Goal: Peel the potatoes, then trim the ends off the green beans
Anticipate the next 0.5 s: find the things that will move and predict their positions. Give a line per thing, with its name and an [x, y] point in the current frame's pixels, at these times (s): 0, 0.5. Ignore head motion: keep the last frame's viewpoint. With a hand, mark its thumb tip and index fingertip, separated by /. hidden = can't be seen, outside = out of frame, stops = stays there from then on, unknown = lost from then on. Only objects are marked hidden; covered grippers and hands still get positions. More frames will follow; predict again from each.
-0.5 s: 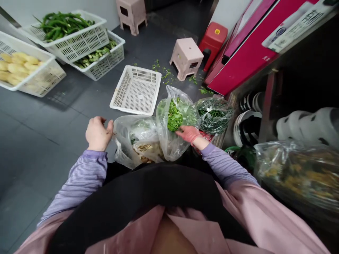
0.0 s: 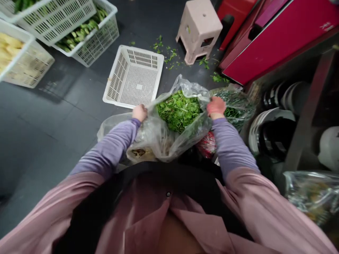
right hand: [212, 104]/[210, 102] [258, 93]/[267, 86]

